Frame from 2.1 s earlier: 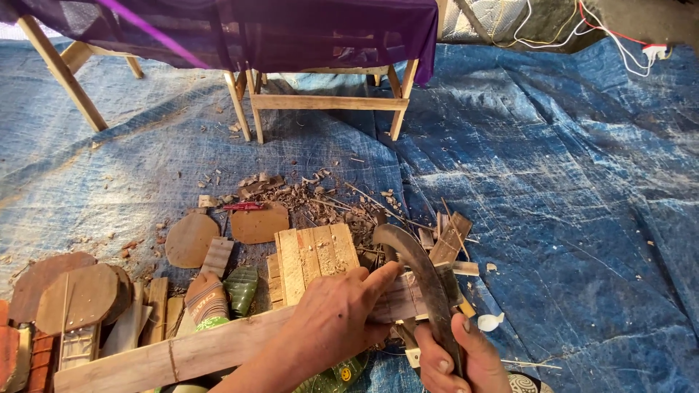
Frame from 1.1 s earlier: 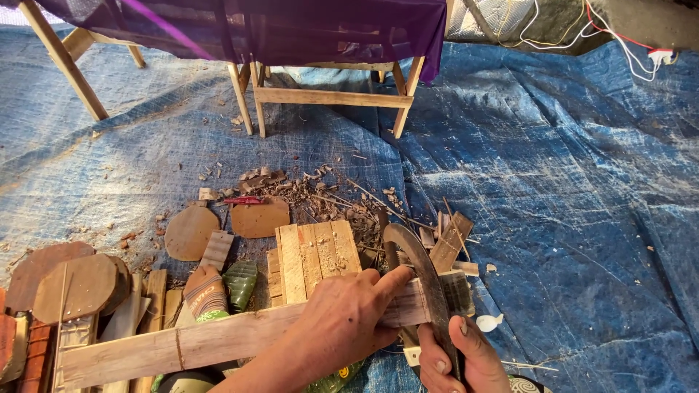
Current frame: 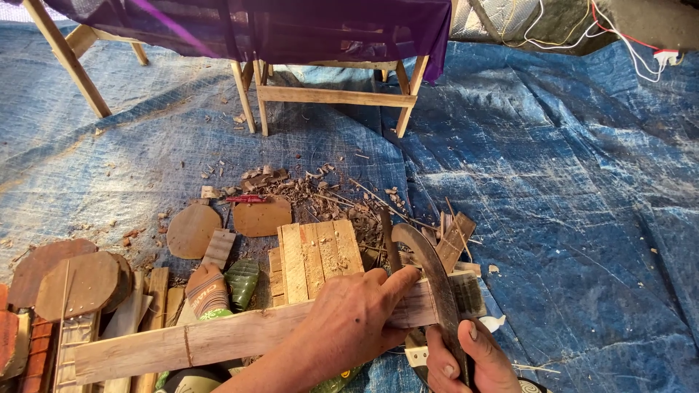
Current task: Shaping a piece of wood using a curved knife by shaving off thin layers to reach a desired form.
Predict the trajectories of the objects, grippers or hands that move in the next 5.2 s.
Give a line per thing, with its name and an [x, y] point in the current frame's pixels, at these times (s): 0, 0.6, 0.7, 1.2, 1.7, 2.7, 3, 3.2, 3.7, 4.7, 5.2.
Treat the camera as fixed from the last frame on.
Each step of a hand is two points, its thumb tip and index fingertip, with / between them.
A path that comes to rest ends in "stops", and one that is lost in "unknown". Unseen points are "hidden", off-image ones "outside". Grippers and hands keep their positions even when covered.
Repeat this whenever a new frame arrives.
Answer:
long pale wooden strip: [278, 329] [272, 340] [272, 339] [291, 328] [290, 327] [275, 330] [274, 333] [274, 334] [264, 344] [257, 359] [252, 335]
left hand: [406, 340]/[411, 271] [405, 347]/[419, 279] [410, 346]/[419, 276] [400, 337]/[414, 288] [396, 339]/[413, 278] [391, 334]/[412, 271] [391, 336]/[412, 270] [394, 335]/[410, 274] [403, 342]/[416, 272] [399, 360]/[409, 298] [384, 332]/[399, 272]
right hand: [467, 322]/[418, 305] [481, 324]/[432, 297] [481, 322]/[432, 297] [463, 328]/[417, 300] [476, 346]/[425, 306] [487, 323]/[447, 363] [476, 325]/[454, 374] [474, 325]/[449, 374] [477, 327]/[426, 319] [475, 335]/[432, 311] [477, 328]/[430, 297]

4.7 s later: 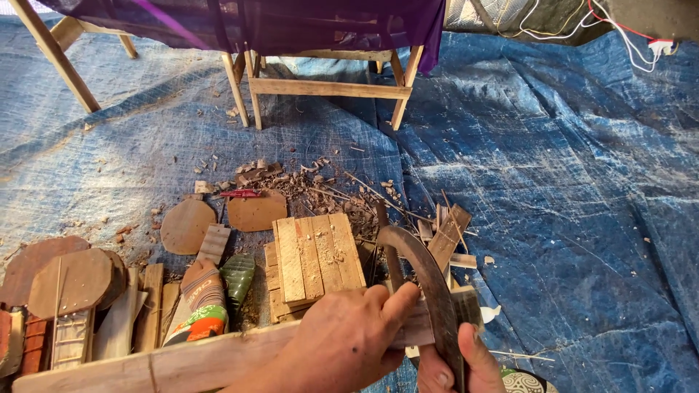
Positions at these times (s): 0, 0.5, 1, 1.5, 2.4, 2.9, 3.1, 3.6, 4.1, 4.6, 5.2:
long pale wooden strip: [253, 354] [248, 330] [264, 326] [269, 319] [253, 327] [244, 331] [243, 334] [264, 330] [268, 330] [267, 331] [254, 353]
curved sickle knife: [439, 301] [440, 297] [407, 303] [405, 305] [421, 301] [379, 312] [374, 309] [388, 303] [388, 303] [387, 302] [394, 292]
left hand: [396, 352]/[405, 290] [381, 325]/[395, 265] [379, 335]/[400, 274] [378, 339]/[399, 277] [372, 326]/[393, 274] [365, 331]/[365, 298] [356, 335]/[366, 294] [366, 341]/[374, 304] [369, 352]/[376, 307] [371, 349]/[375, 313] [378, 349]/[381, 312]
right hand: [471, 326]/[428, 303] [473, 319]/[426, 289] [413, 355]/[407, 307] [411, 365]/[405, 334] [429, 350]/[419, 327] [392, 370]/[375, 360] [391, 367]/[382, 324] [405, 364]/[399, 324] [405, 364]/[395, 351] [405, 365]/[395, 350] [413, 346]/[409, 319]

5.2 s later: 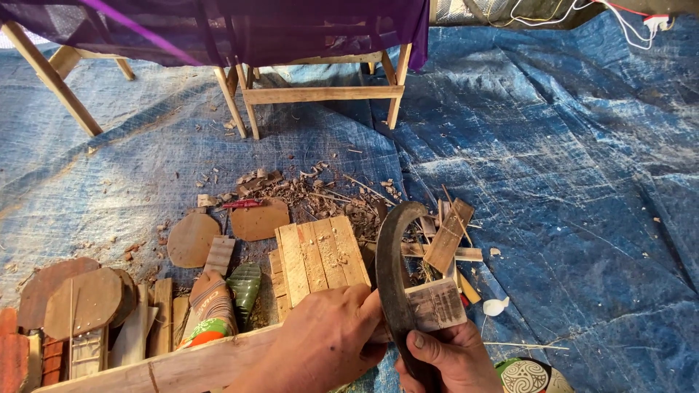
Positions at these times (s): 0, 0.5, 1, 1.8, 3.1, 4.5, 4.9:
long pale wooden strip: [253, 355] [274, 346] [274, 328] [283, 329] [276, 336] [270, 340] [270, 338]
curved sickle knife: [392, 287] [390, 270] [382, 285] [404, 283] [458, 286] [451, 288] [451, 287]
left hand: [376, 344]/[377, 307] [379, 329]/[382, 274] [380, 329]/[392, 273] [384, 334]/[396, 280] [386, 337]/[408, 265] [376, 345]/[396, 273] [380, 342]/[396, 273]
right hand: [412, 339]/[409, 313] [417, 314]/[407, 315] [408, 345]/[399, 311] [425, 349]/[412, 302] [498, 318]/[443, 304] [502, 322]/[439, 292] [503, 320]/[440, 292]

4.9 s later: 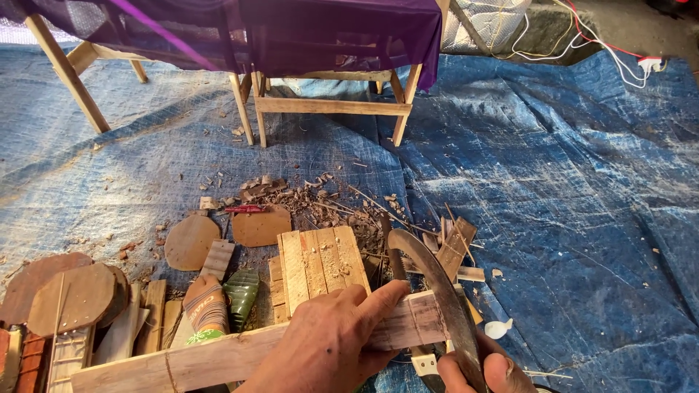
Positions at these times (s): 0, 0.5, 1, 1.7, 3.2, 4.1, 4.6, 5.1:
long pale wooden strip: [275, 349] [277, 348] [282, 344] [282, 335] [276, 342] [297, 336] [297, 334] [284, 333]
curved sickle knife: [452, 308] [459, 304] [467, 296] [463, 291] [467, 284] [476, 293] [476, 298] [472, 297]
left hand: [384, 358]/[403, 289] [390, 361]/[396, 297] [393, 349]/[407, 281] [393, 332]/[406, 272] [401, 329]/[410, 272] [409, 350]/[428, 284] [406, 346]/[423, 281] [401, 337]/[419, 280]
right hand: [504, 343]/[440, 313] [510, 341]/[448, 312] [514, 328]/[451, 301] [501, 318]/[442, 291] [502, 309]/[442, 296] [518, 320]/[451, 284] [508, 341]/[469, 275] [503, 339]/[468, 278]

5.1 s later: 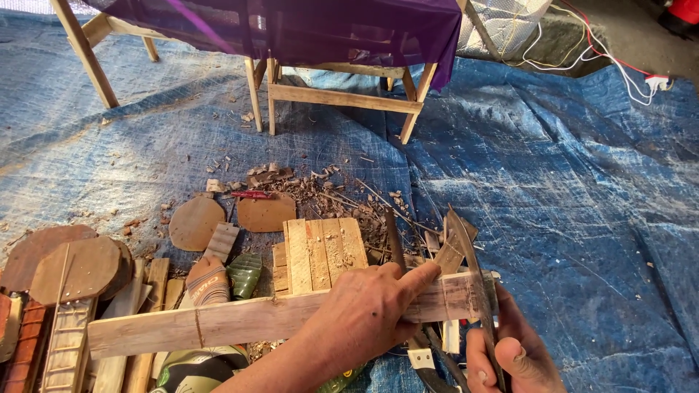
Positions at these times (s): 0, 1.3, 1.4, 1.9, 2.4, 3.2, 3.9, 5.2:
long pale wooden strip: [295, 317] [285, 319] [271, 327] [278, 336] [300, 321] [302, 322] [300, 310] [288, 326]
curved sickle knife: [482, 295] [482, 288] [478, 288] [468, 285] [512, 297] [497, 297] [484, 297] [485, 295]
left hand: [410, 329]/[432, 273] [422, 325]/[435, 266] [423, 318]/[432, 263] [432, 324]/[434, 268] [419, 335]/[439, 262] [417, 335]/[435, 266] [406, 331]/[432, 266] [411, 340]/[432, 276]
right hand: [513, 336]/[477, 276] [509, 326]/[486, 272] [498, 324]/[478, 278] [471, 324]/[487, 273] [564, 341]/[487, 306] [532, 345]/[484, 277] [520, 346]/[480, 273] [524, 341]/[466, 290]

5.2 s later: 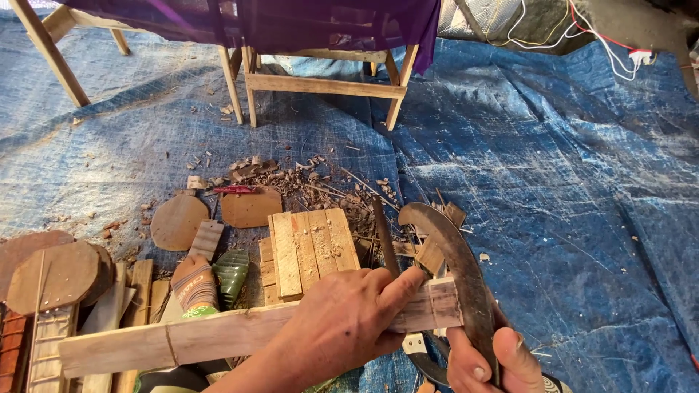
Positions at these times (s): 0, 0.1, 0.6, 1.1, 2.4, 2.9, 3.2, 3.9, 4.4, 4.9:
long pale wooden strip: [271, 329] [279, 322] [286, 317] [276, 322] [252, 325] [289, 291] [303, 273] [303, 273] [294, 280] [275, 280]
curved sickle knife: [471, 284] [470, 285] [484, 290] [469, 292] [436, 288] [427, 269] [422, 255] [434, 256] [432, 255] [427, 252]
left hand: [398, 335]/[416, 269] [395, 334]/[417, 270] [391, 331]/[415, 271] [390, 333]/[413, 261] [387, 315]/[388, 272] [407, 247]/[394, 259] [411, 230]/[389, 249] [421, 234]/[401, 245] [414, 240]/[393, 256] [396, 228]/[377, 249]
right hand: [510, 329]/[453, 280] [510, 330]/[448, 284] [523, 329]/[468, 355] [502, 335]/[446, 293] [458, 303]/[417, 276] [446, 280]/[418, 265] [442, 273]/[418, 246] [454, 270]/[427, 239] [454, 263]/[420, 258] [452, 263]/[412, 257]

